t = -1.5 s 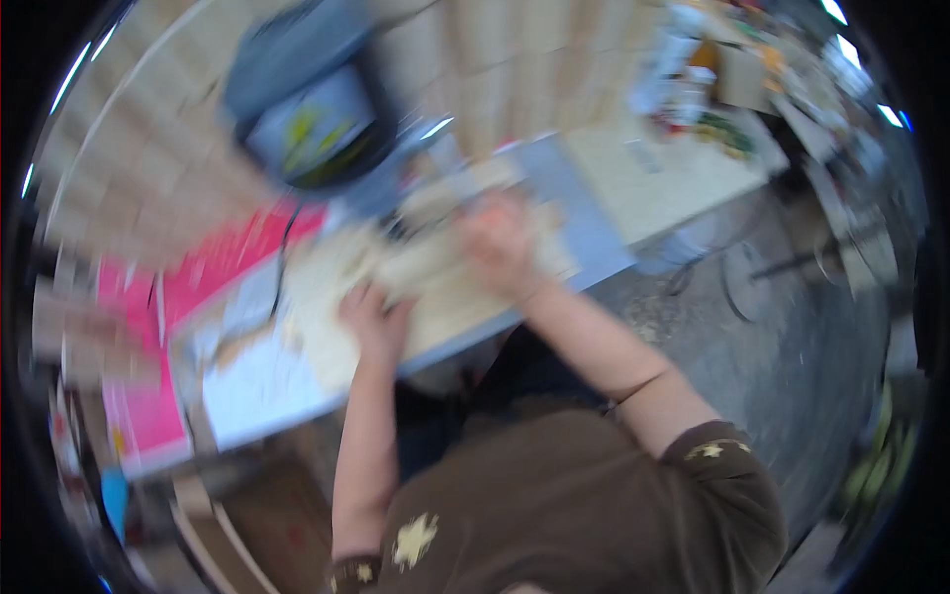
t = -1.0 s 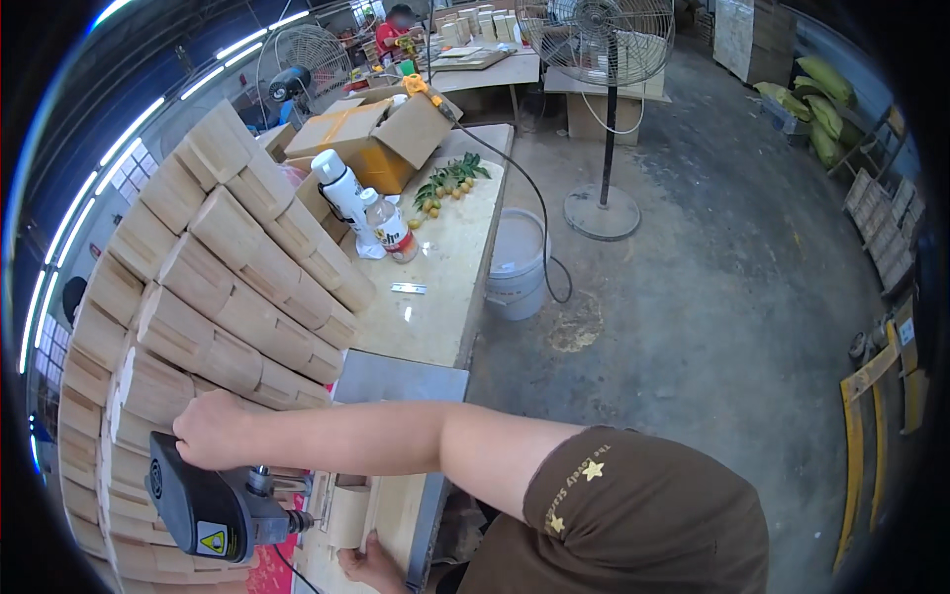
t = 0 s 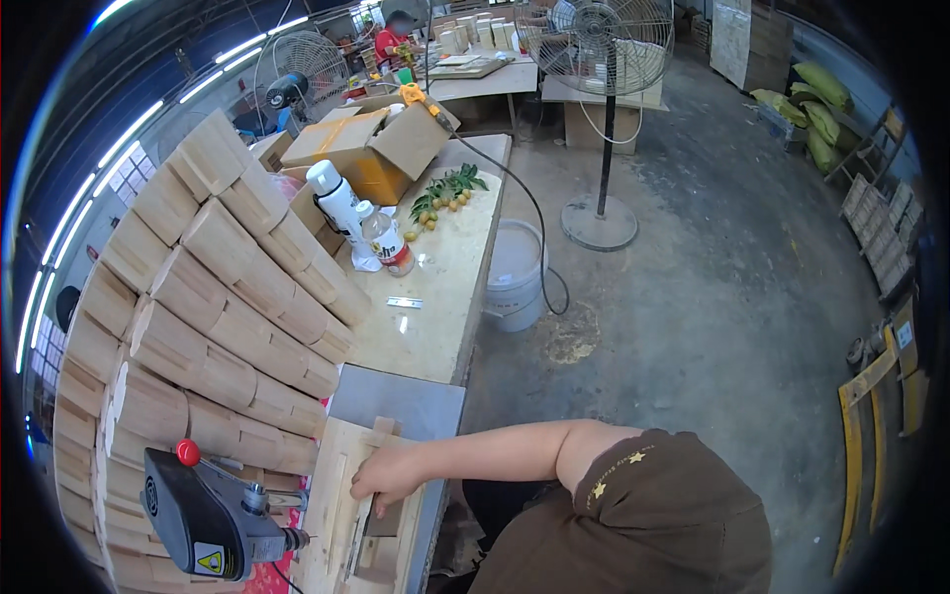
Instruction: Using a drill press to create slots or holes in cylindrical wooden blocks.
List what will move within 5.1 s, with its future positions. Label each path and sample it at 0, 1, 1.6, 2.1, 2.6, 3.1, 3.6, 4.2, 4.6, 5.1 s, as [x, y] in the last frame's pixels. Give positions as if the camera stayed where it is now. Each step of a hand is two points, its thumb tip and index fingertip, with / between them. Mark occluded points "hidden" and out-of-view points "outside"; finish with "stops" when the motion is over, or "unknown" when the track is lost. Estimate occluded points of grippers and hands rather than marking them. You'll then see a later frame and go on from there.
rounded wooden block with open channel: [371, 532] [379, 532] [350, 531] [348, 534] [347, 530] [346, 534] [349, 524] [357, 519] [358, 517] [357, 493]
drill press feed lever with red knob: [211, 465] [211, 465] [211, 465] [211, 465] [211, 465] [211, 465] [220, 463] [290, 493] [290, 496] [231, 450]
left hand: outside [371, 579]/[364, 576] [369, 569]/[343, 565] [370, 572]/[350, 570] [370, 572]/[359, 573] [371, 574]/[350, 569] [371, 570]/[348, 562] [380, 565]/[356, 560] [378, 564]/[356, 561] [380, 539]/[351, 537]
right hand: [385, 515]/[372, 498] [392, 492]/[365, 483] [359, 501]/[329, 491] [384, 511]/[335, 461] [382, 512]/[335, 461] [294, 487]/[262, 430] [173, 445]/[196, 443] [313, 504]/[313, 502] [307, 505]/[312, 503] [192, 451]/[210, 444]

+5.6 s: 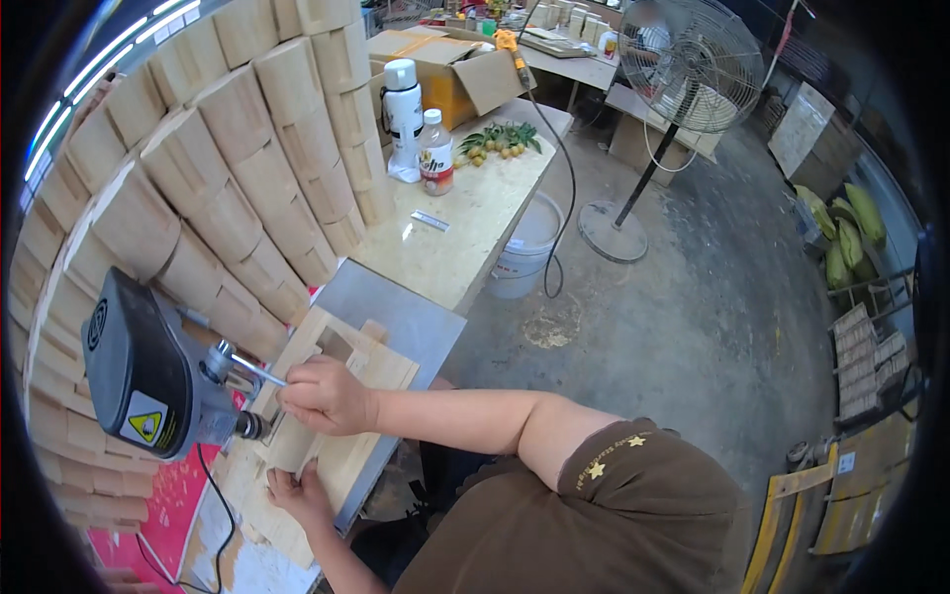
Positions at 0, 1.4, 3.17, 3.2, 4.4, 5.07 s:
rounded wooden block with open channel: [304, 423] [305, 443] [304, 421] [304, 423] [287, 435] [287, 427]
drill press feed lever with red knob: [264, 374] [182, 310] stops
left hand: [314, 464]/[297, 456] [300, 494]/[282, 486] [314, 467]/[282, 458] [314, 471]/[282, 461] [298, 479]/[276, 476] [296, 479]/[277, 469]
right hand: [289, 408]/[290, 403] [331, 398]/[318, 376] [329, 379]/[295, 368] [326, 383]/[292, 372] [280, 381]/[289, 372] [237, 287]/[247, 255]

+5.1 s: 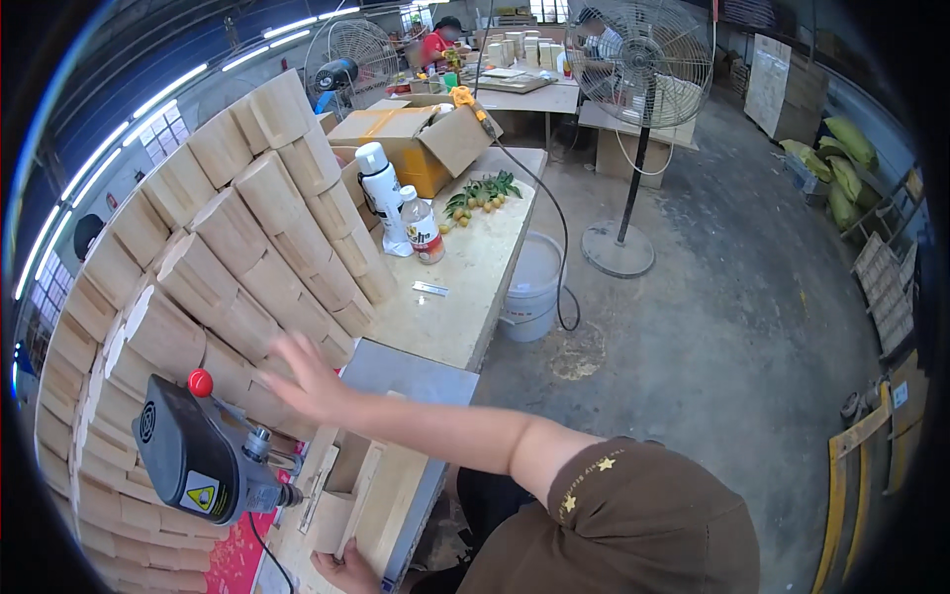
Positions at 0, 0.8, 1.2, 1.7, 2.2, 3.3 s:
rounded wooden block with open channel: [335, 497] [347, 483] [351, 484] [359, 465] [358, 468] [360, 510]
drill press feed lever with red knob: [221, 402] [281, 411] [316, 411] [313, 417] [310, 423] hidden
left hand: [350, 543]/[330, 536] [361, 534]/[327, 526] [367, 534]/[332, 528] [373, 518]/[341, 512] [368, 518]/[349, 514] [347, 558]/[315, 546]
right hand: [267, 382]/[272, 353] [272, 435]/[271, 415] [329, 454]/[317, 451] [179, 378]/[206, 374] [324, 464]/[324, 464] [396, 441]/[382, 427]

